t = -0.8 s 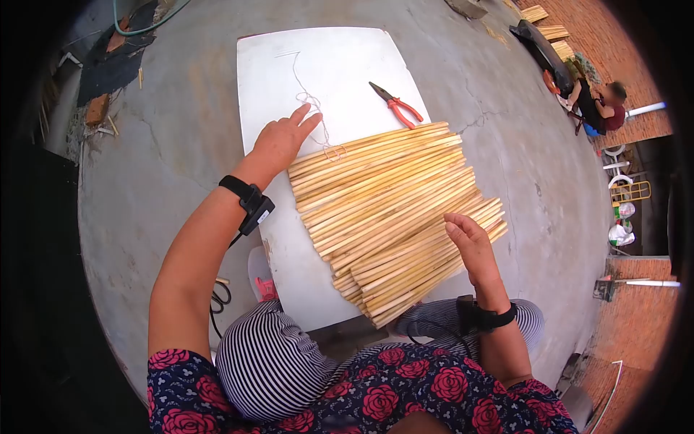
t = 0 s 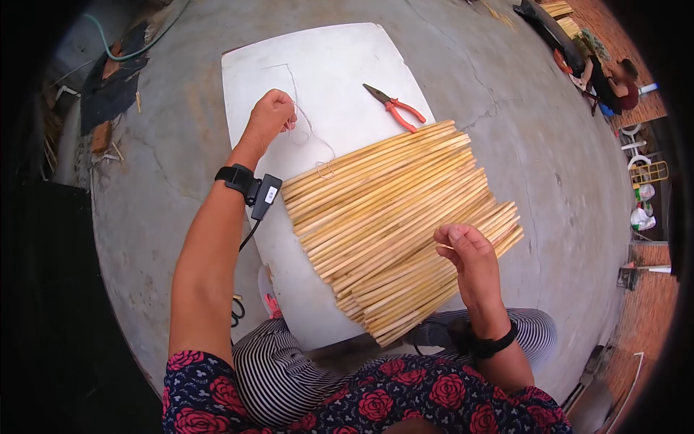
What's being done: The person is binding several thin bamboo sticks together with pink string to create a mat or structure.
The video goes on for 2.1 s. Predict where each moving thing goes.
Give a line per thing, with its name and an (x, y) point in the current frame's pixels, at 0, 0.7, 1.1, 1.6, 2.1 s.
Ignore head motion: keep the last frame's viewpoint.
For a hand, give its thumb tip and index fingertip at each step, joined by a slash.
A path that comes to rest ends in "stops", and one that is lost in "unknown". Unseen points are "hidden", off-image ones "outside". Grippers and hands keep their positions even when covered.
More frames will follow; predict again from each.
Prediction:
pink string: (300, 117) (280, 113) stops
red-handled pliers: (391, 106) (391, 106) (395, 105) (376, 68) (377, 70)
left hand: (291, 107)/(292, 109) (340, 117)/(352, 108) (391, 112)/(407, 109) (362, 68)/(363, 59) (349, 181)/(334, 164)
right hand: (455, 230)/(444, 232) (466, 224)/(454, 223) (476, 222)/(463, 221) (481, 223)/(469, 221) (508, 232)/(526, 227)

